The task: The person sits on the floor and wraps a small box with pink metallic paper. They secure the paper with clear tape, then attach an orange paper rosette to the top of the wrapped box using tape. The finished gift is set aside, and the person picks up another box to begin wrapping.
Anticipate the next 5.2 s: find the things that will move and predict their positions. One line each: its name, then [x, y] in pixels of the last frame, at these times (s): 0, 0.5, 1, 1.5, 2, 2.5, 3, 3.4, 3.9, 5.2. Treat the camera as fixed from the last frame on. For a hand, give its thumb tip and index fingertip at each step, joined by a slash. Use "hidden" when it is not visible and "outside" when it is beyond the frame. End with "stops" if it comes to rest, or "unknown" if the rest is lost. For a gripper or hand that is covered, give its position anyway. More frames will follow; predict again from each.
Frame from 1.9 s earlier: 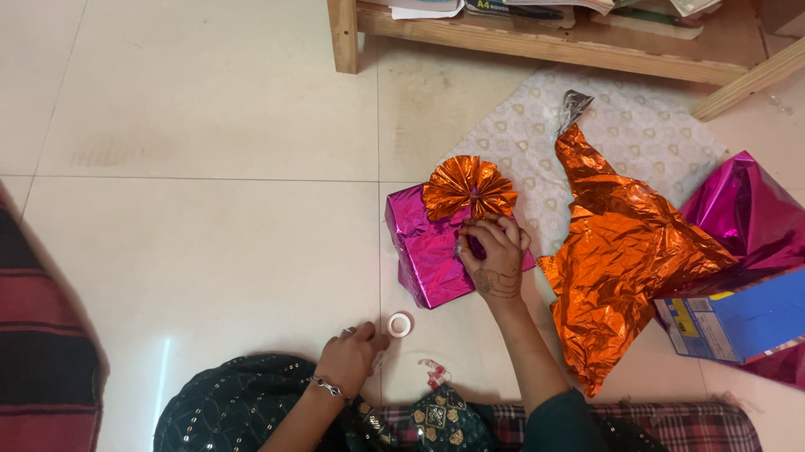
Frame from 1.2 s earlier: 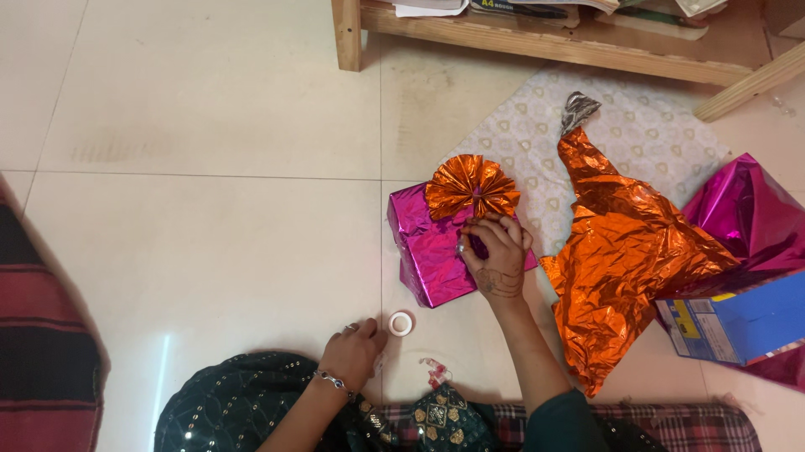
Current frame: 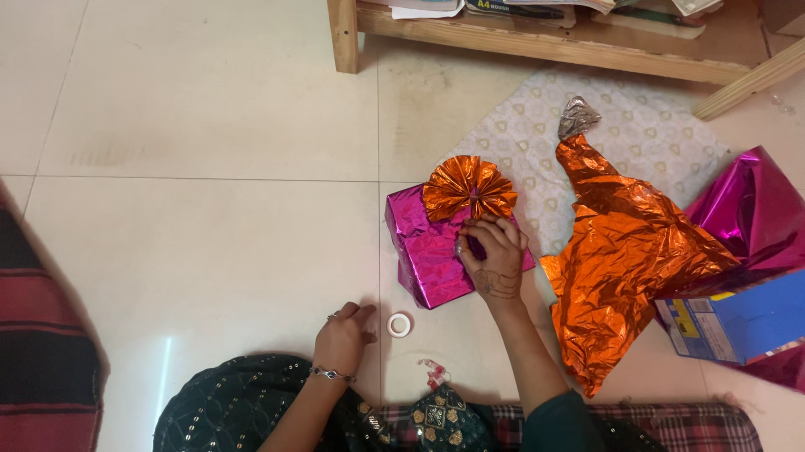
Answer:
orange foil rosette: [470, 191] [469, 190] [473, 190] [469, 188] [466, 189] [457, 189] [461, 191] [478, 184] [498, 159] [495, 157]
left hand: [370, 338]/[370, 313] [375, 325]/[369, 297] [378, 330]/[378, 306] [376, 332]/[378, 313] [377, 328]/[379, 310] [377, 333]/[379, 311] [381, 333]/[377, 319] [390, 274]/[391, 264] [461, 222]/[465, 215] [460, 220]/[459, 215]

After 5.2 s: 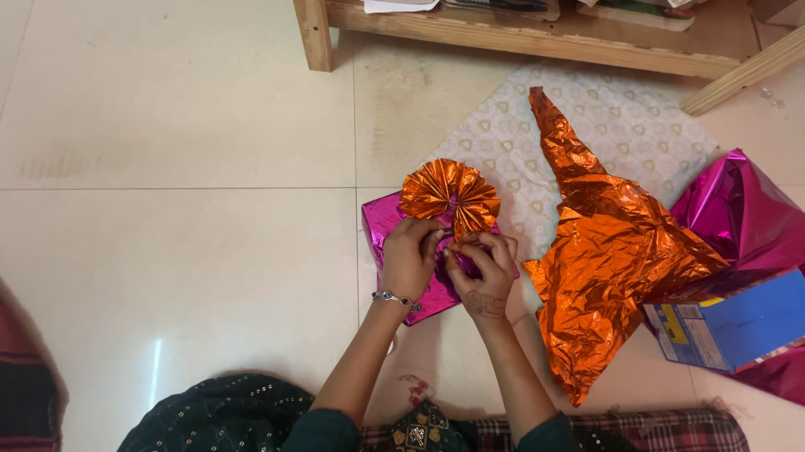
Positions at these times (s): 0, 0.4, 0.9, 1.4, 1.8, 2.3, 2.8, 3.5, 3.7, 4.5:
pink foil-wrapped gift box: [435, 252] [437, 251] [438, 251] [438, 250] [432, 255] [432, 255] [432, 255] [423, 252] [421, 266] [421, 216]
orange foil rosette: [452, 197] [444, 198] [441, 197] [443, 201] [473, 248] [473, 248] [473, 248] [473, 248] [473, 248] [548, 219]
left hand: [439, 232]/[439, 226] [441, 225]/[441, 219] [440, 232]/[445, 226] [440, 228]/[442, 221] [414, 277]/[418, 269] [363, 336]/[364, 327] [330, 311]/[331, 307] [381, 332]/[350, 282] [386, 315]/[345, 280] [453, 237]/[455, 205]
right hand: [448, 252]/[455, 244] [450, 249]/[458, 239] [445, 254]/[452, 242] [444, 254]/[451, 242] [500, 270]/[501, 262] [510, 406]/[510, 400] [497, 418]/[510, 410] [490, 299]/[506, 271] [506, 295]/[519, 280] [535, 251]/[537, 238]

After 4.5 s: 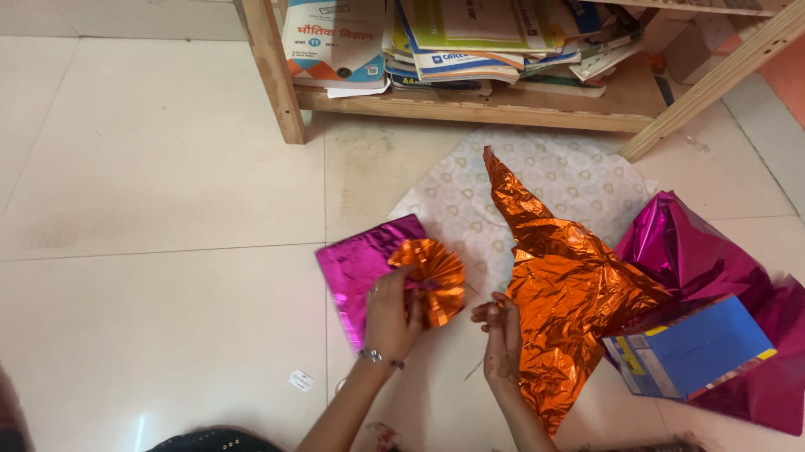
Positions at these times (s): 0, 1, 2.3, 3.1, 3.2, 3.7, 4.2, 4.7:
pink foil-wrapped gift box: [381, 279] [374, 293] stops
orange foil rosette: [429, 281] [420, 296] [403, 297] [399, 298] [399, 297] [404, 297] stops
left hand: [413, 296]/[412, 267] [369, 302]/[378, 293] [365, 286]/[365, 272] [374, 299]/[377, 291] [373, 299]/[377, 293] [370, 289]/[373, 282] [376, 294]/[377, 292] [369, 299]/[374, 278]
right hand: [491, 305]/[493, 292] [447, 321]/[440, 304] [439, 318]/[455, 297] [434, 319]/[434, 307] [436, 318]/[435, 307] [439, 316]/[438, 302] [437, 318]/[437, 308] [435, 321]/[441, 299]

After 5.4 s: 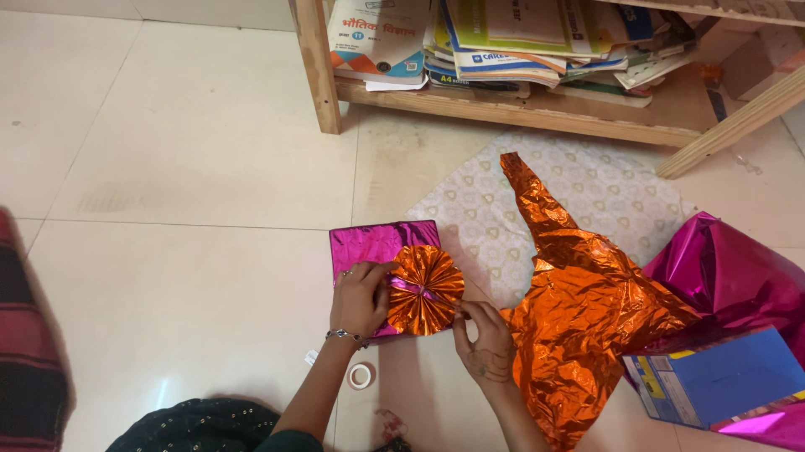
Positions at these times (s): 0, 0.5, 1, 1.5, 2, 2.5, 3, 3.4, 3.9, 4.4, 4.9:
pink foil-wrapped gift box: [387, 279] [387, 279] [387, 279] [387, 279] [392, 278] [382, 262] [380, 254] [368, 244] stops
orange foil rosette: [423, 290] [423, 291] [425, 292] [397, 252] stops
blue Snakker box: [717, 379] [717, 379] [717, 379] [717, 379] [717, 379] [717, 379] [717, 379] [717, 379] [717, 379] [717, 379] [758, 383]
left hand: [383, 284]/[393, 269] [392, 289]/[395, 282] [392, 277]/[392, 270] [342, 331]/[334, 306] [344, 334]/[329, 315] [332, 321]/[337, 324] [335, 319]/[311, 295] [320, 314]/[295, 286] [319, 321]/[302, 299] [410, 380]/[419, 363] outside/[667, 385]
right hand: [457, 314]/[459, 301] [448, 315]/[457, 306] [456, 313]/[463, 304] [473, 357]/[484, 337] [447, 354]/[467, 319] [426, 360]/[446, 310] [423, 350]/[450, 301] [402, 351]/[432, 293] [446, 350]/[448, 324] [617, 387]/[628, 374] [757, 409]/[793, 441]

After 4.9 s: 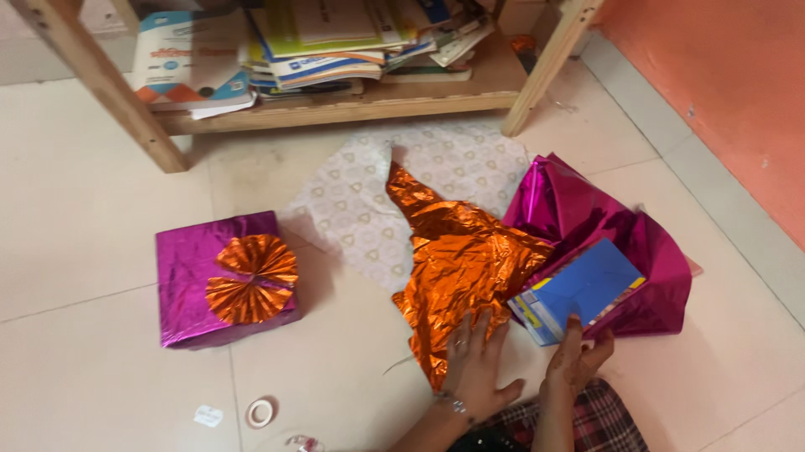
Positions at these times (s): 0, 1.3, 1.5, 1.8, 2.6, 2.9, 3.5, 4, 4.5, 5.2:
blue Snakker box: [579, 293] [584, 288] [553, 305] [458, 348] [323, 384] [273, 364] [249, 333] [277, 336] [283, 345] [327, 350]
pink and silver foil sheet: [600, 242] [599, 256] [608, 270] [611, 328] [482, 304] [466, 306] [429, 305] [448, 291] [462, 301] [469, 305]
left hand: [518, 385]/[504, 322] [561, 350]/[534, 287] [524, 369]/[495, 312] [425, 392]/[412, 363] [225, 428]/[260, 424] [169, 435]/[228, 419] [165, 425]/[222, 401] [202, 422]/[242, 392] [221, 426]/[243, 395] [318, 439]/[268, 397]
right hand: [574, 315]/[609, 330] [588, 335]/[579, 328] [594, 341]/[582, 332] [681, 358]/[682, 346] [385, 358]/[385, 339] [366, 361]/[364, 341] [363, 369]/[372, 333] [439, 325]/[440, 307] [461, 330]/[468, 307] [418, 375]/[430, 338]

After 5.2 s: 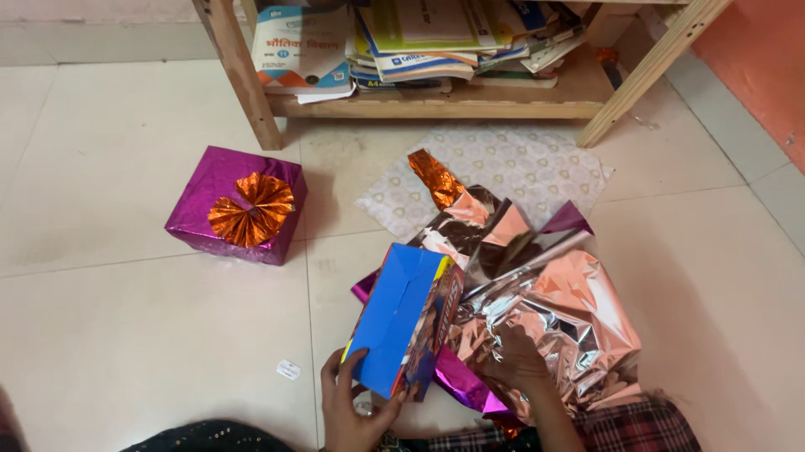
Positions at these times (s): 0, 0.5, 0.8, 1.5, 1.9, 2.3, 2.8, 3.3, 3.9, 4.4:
blue Snakker box: [402, 321] [395, 295] stops
pink and silver foil sheet: [528, 308] [523, 266] [615, 254] [616, 325] [610, 321] [608, 326] [609, 325] [596, 317] [581, 320] [592, 319]
left hand: [401, 393]/[362, 348] [420, 357]/[373, 323] [523, 416]/[519, 394] [567, 424]/[544, 426] [552, 434]/[539, 416] [560, 433]/[538, 427] [554, 426]/[537, 429] [545, 414]/[535, 415] [523, 426]/[515, 423] [531, 442]/[540, 416]
right hand: [481, 362]/[497, 329] [577, 321]/[583, 312] [673, 334]/[686, 331] [573, 394]/[576, 389] [575, 394]/[578, 393] [565, 399]/[569, 399] [556, 391]/[562, 393] [577, 363]/[580, 357] [551, 377]/[557, 404] [539, 395]/[541, 403]

